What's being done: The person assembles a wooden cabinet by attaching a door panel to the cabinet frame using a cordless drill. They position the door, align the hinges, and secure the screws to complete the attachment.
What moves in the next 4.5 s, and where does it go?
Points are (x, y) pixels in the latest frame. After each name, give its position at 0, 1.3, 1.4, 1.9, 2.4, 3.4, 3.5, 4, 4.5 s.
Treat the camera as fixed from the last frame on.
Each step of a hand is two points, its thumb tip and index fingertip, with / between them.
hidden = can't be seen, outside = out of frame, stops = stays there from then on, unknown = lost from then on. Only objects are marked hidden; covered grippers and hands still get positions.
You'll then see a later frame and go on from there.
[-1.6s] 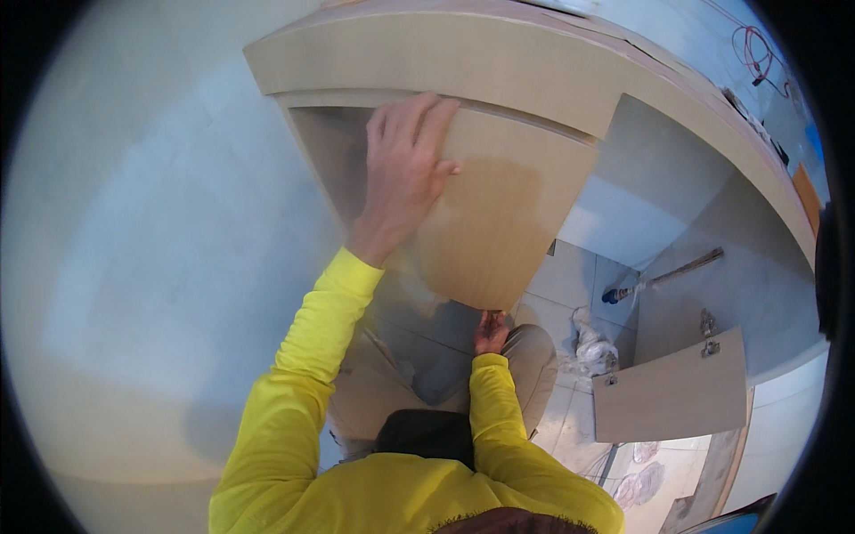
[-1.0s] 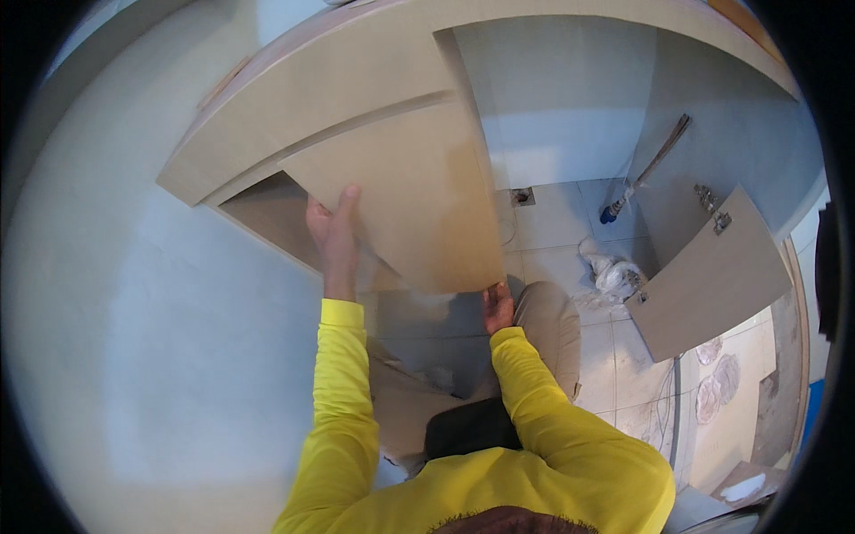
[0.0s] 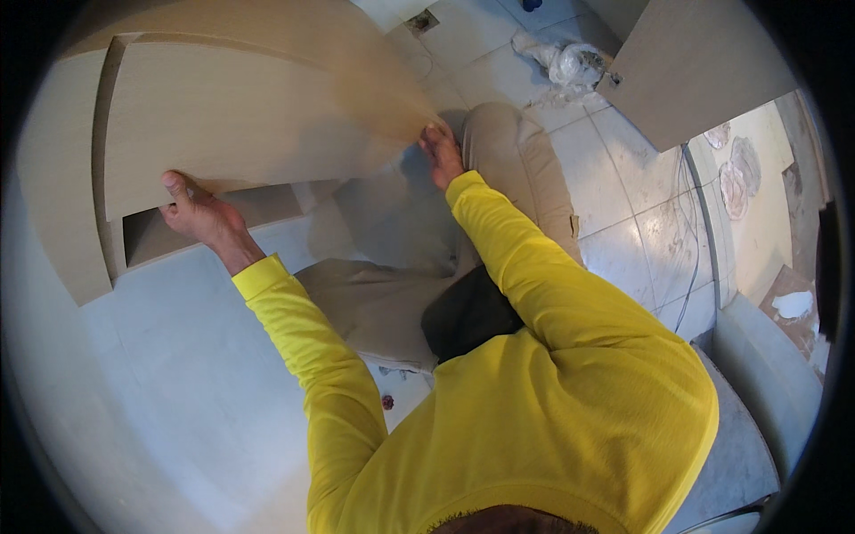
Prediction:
light wooden cabinet door with hinges: (274, 113) (267, 111) (270, 110) (284, 93) (266, 127) (272, 78) (290, 67) (306, 42) (301, 39)
left hand: (167, 170)/(165, 168) (174, 182)/(177, 172) (173, 183)/(176, 174) (175, 175)/(178, 168) (177, 192)/(184, 177) (255, 162)/(228, 161) (262, 154)/(239, 144) (264, 157)/(251, 144) (202, 168)/(167, 192)
right hand: (429, 123)/(433, 116) (440, 122)/(434, 118) (438, 123)/(432, 120) (443, 121)/(434, 119) (440, 128)/(434, 123) (441, 127)/(442, 125) (446, 122)/(447, 120) (454, 119)/(452, 122) (459, 116)/(455, 114)

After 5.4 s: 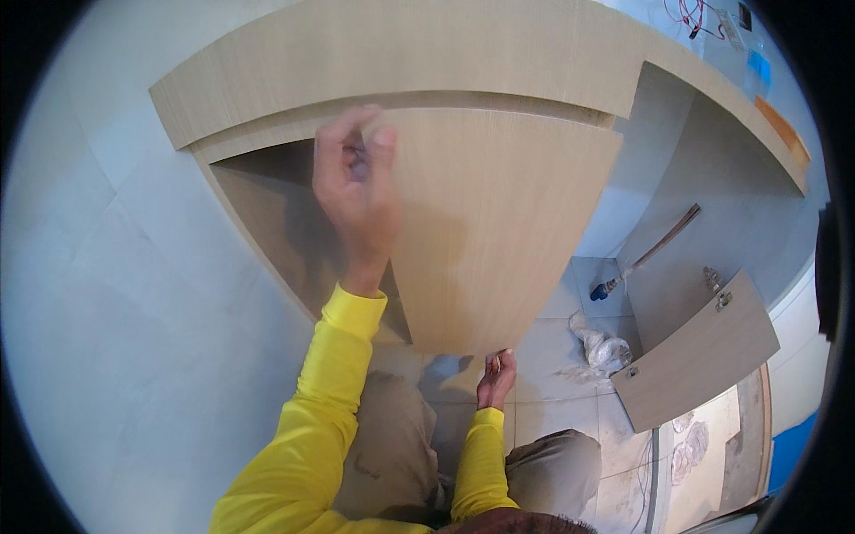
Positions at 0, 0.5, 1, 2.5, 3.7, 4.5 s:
light wooden cabinet door with hinges: (488, 224) (471, 225) (463, 226) (457, 225) (453, 229) (450, 253)
left hand: (388, 131)/(373, 110) (392, 156)/(339, 138) (425, 168)/(415, 117) (600, 178)/(606, 127) (600, 217)/(630, 161) (570, 190)/(594, 164)

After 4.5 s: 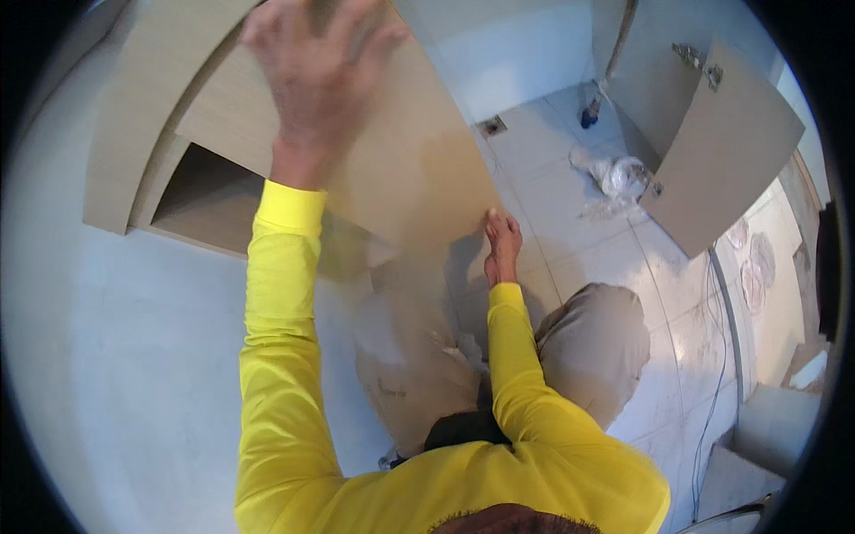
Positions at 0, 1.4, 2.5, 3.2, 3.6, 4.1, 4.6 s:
light wooden cabinet door with hinges: (374, 147) (356, 117) (392, 74) (395, 72) (394, 74) (387, 89) (338, 99)
left hand: (393, 24)/outside (375, 191)/(351, 182) (401, 183)/(392, 172) (406, 182)/(397, 168) (403, 183)/(397, 170) (397, 185)/(392, 175) (252, 138)/(216, 122)
right hand: (495, 209)/(503, 207) (495, 207)/(509, 200) (465, 71)/(479, 54) (463, 66)/(476, 54) (461, 69)/(476, 56) (448, 73)/(468, 56) (439, 75)/(464, 53)

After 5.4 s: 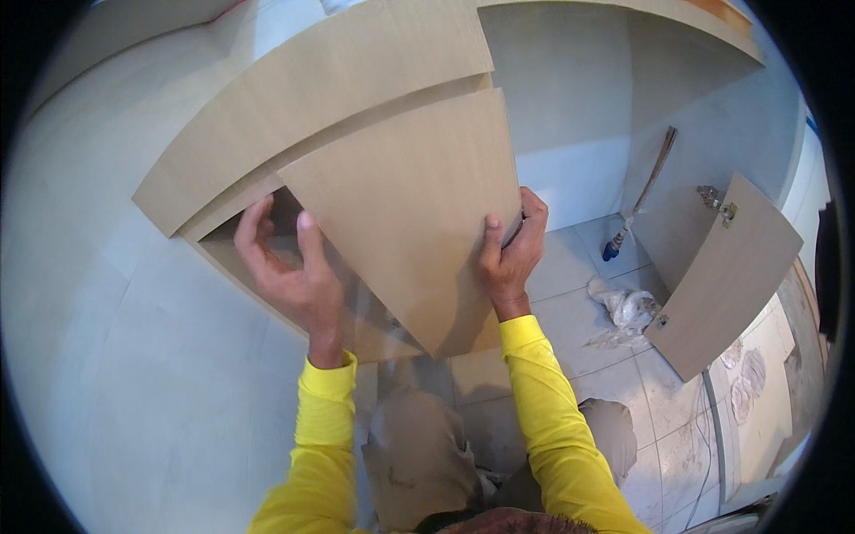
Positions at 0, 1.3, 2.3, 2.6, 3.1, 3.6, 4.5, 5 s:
light wooden cabinet door with hinges: (421, 214) (429, 225) (525, 243) (589, 239) (590, 260) (618, 272) (658, 285) (709, 346)
left hand: (311, 217)/(271, 199) (422, 325)/(417, 308) (511, 375)/(505, 319) (569, 365)/(548, 319) (608, 373)/(603, 315) (481, 263)/(467, 218) (505, 231)/(479, 199) (494, 223)/(480, 223)
right hand: (491, 211)/(518, 193) (511, 212)/(522, 193) (535, 204)/(538, 184) (558, 229)/(567, 205) (598, 300)/(618, 280) (678, 290)/(699, 275) (716, 298)/(739, 291) (731, 311)/(752, 300)

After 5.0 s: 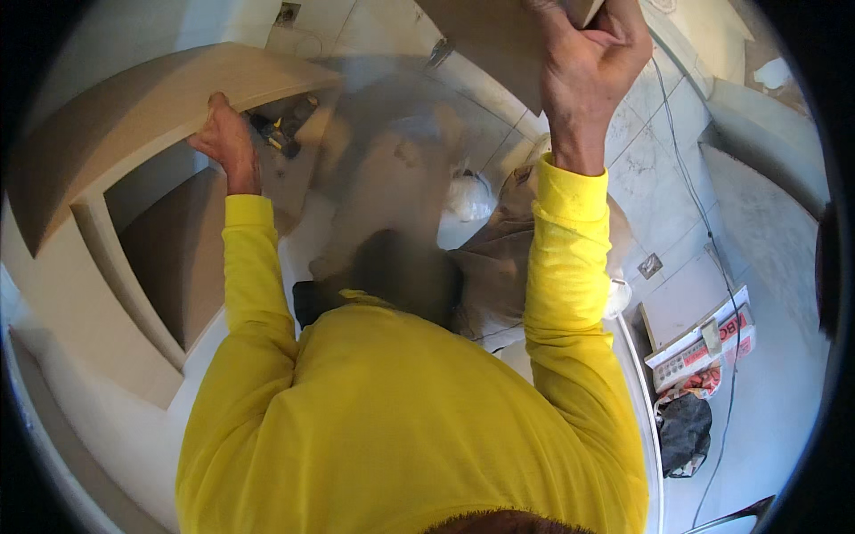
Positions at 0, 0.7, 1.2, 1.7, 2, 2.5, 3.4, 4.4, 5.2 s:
light wooden cabinet door with hinges: (514, 33) (494, 69) (359, 72) (281, 129) (283, 118) (270, 130) (283, 112) (396, 28) (397, 17)
left hand: (219, 92)/(216, 99) (228, 69)/(221, 77) (245, 113)/(192, 113) (223, 161)/(200, 126) (217, 161)/(207, 128) (187, 169)/(182, 141) (159, 117)/(155, 102) (359, 102)/(346, 86) (313, 78)/(310, 73)
right hand: outside (573, 72)/(611, 43) (441, 154)/(466, 129) (376, 170)/(398, 143) (378, 160)/(399, 131) (378, 162)/(396, 132) (357, 153)/(384, 116) (378, 136)/(420, 97) (352, 147)/(392, 103)

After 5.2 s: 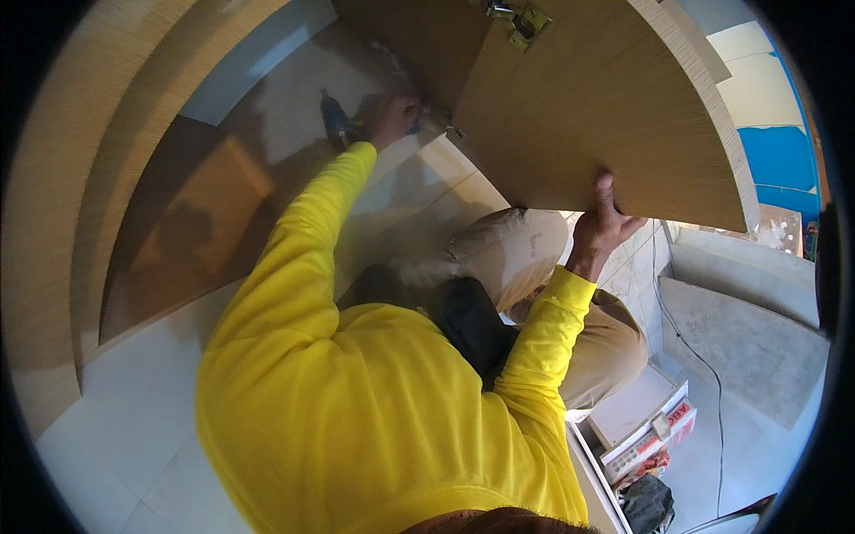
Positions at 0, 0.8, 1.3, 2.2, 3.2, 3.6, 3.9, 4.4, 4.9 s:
light wooden cabinet door with hinges: (594, 113) (574, 95) (586, 99) (518, 89) (529, 88) (532, 87) (540, 86) (586, 99) (590, 103)
left hand: (423, 110)/(418, 105) (435, 141)/(439, 132) (447, 142)/(448, 137) (439, 143)/(436, 136) (438, 143)/(435, 135) (440, 142)/(437, 135) (440, 142)/(439, 137) (431, 81)/(436, 79) outside
right hand: (600, 170)/(622, 162) (584, 172)/(621, 164) (590, 175)/(620, 169) (578, 176)/(595, 160) (574, 176)/(591, 164) (574, 175)/(592, 164) (578, 176)/(594, 165) (593, 174)/(612, 166) (592, 173)/(612, 163)

